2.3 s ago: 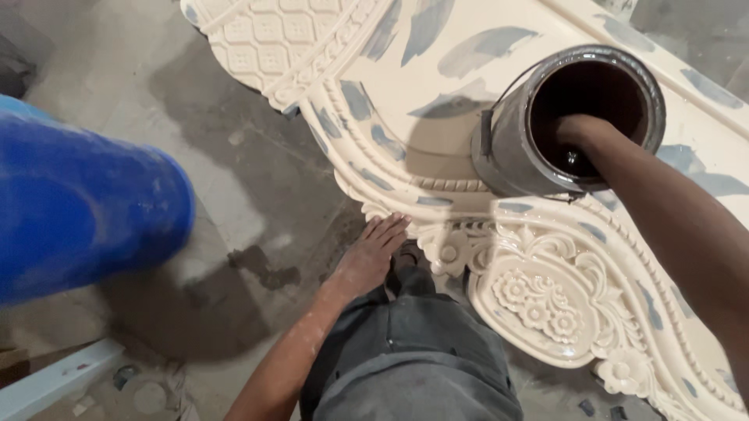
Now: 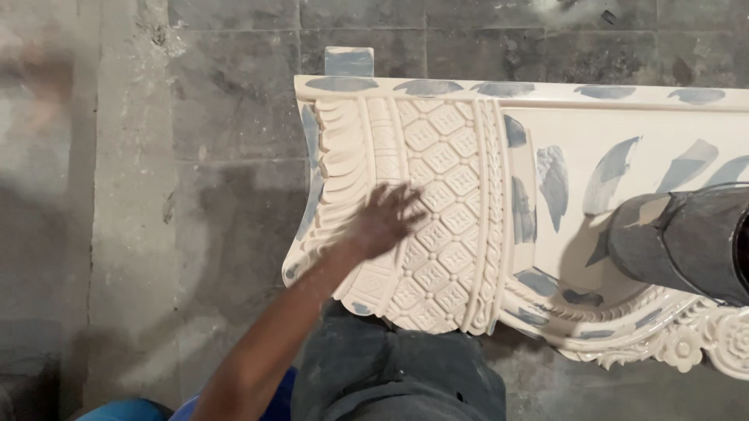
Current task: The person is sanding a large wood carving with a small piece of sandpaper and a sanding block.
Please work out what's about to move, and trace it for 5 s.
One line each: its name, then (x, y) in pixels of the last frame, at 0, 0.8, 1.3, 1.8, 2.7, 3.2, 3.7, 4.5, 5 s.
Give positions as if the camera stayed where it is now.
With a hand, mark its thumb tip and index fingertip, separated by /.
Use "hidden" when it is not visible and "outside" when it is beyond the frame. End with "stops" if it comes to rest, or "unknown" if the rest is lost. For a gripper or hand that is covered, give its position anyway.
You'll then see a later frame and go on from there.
small dark folded sandpaper: hidden (466, 110) (474, 107) (487, 135) (485, 140) (491, 117) (480, 110) (475, 113) (483, 128)
left hand: (408, 235)/(424, 214) (392, 110)/(390, 87) (390, 117)/(391, 93) stops
right hand: (700, 214)/(696, 200) (468, 132)/(470, 104) (474, 121)/(479, 94) (480, 146)/(481, 137) (481, 141)/(491, 135) (486, 114)/(495, 107) (474, 106)/(477, 102) (473, 111)/(472, 105) (469, 123)/(475, 118)

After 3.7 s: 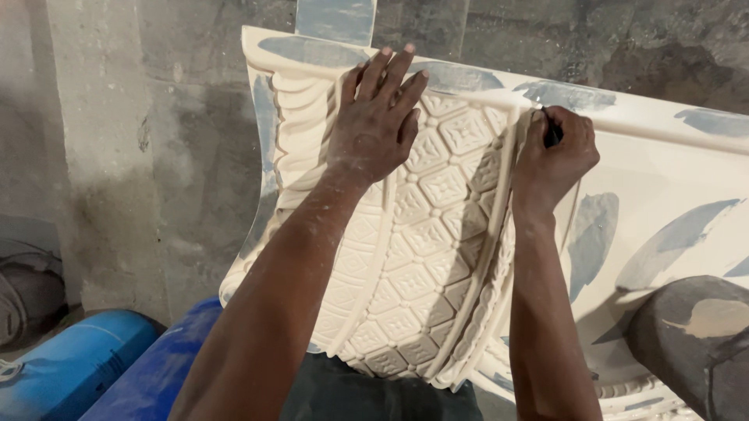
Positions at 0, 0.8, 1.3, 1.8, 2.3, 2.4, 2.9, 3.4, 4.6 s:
small dark folded sandpaper: (550, 129) (540, 133) (544, 159) (540, 141) (554, 152) (555, 153) (538, 171) (541, 178) (533, 180)
right hand: (542, 119)/(549, 114) (539, 127)/(540, 119) (526, 144)/(537, 140) (530, 136)/(536, 133) (535, 141)/(542, 138) (543, 136)/(550, 133) (522, 161)/(528, 155) (529, 162)/(533, 156) (522, 175)/(525, 169)

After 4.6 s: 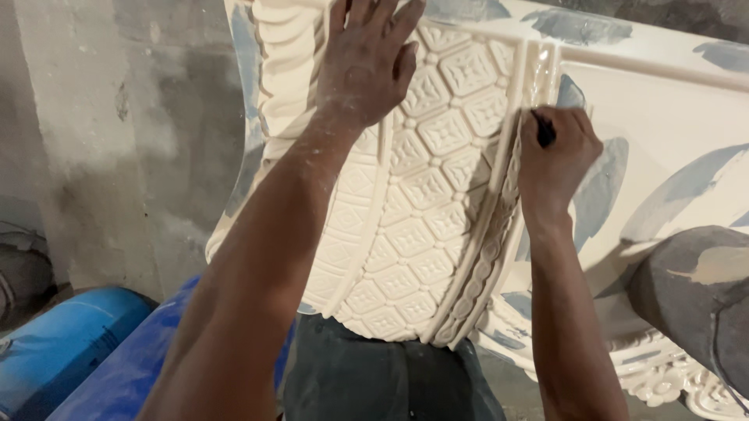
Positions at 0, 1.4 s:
small dark folded sandpaper: (544, 129) (536, 162)
right hand: (532, 123)/(535, 116) (524, 146)/(530, 139)

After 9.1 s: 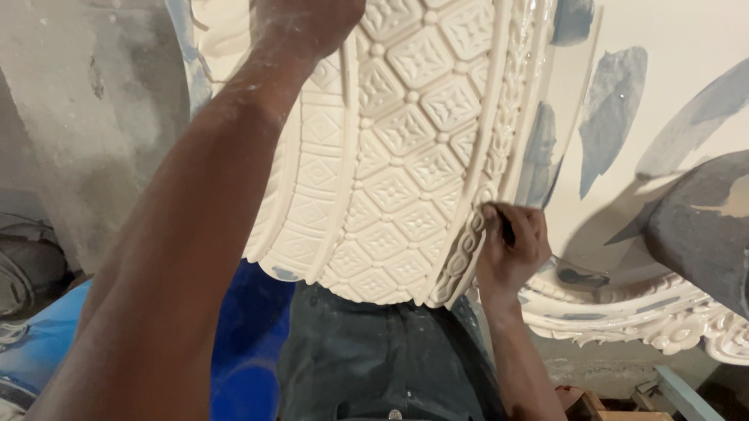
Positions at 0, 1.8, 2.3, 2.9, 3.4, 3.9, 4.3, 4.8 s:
small dark folded sandpaper: (506, 227) (499, 192) (501, 203) (482, 228) (483, 242) (481, 215) hidden hidden
right hand: (486, 203)/(496, 201) (483, 173)/(492, 168) (485, 183)/(494, 177) (468, 210)/(473, 202) (470, 217)/(477, 213) (470, 202)/(476, 196) (643, 288)/(630, 269) (696, 309)/(681, 285)

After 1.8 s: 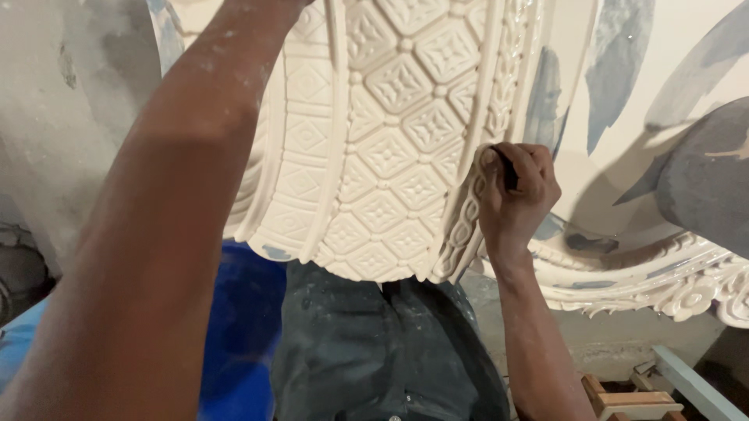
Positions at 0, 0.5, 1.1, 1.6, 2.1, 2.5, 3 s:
small dark folded sandpaper: (507, 171) (510, 182) (491, 209) (492, 224) (489, 196) hidden hidden
right hand: (490, 152)/(499, 147) (492, 162)/(502, 155) (475, 192)/(481, 183) (478, 200)/(485, 195) (477, 183)/(483, 177) (658, 260)/(644, 242) (708, 283)/(692, 260)

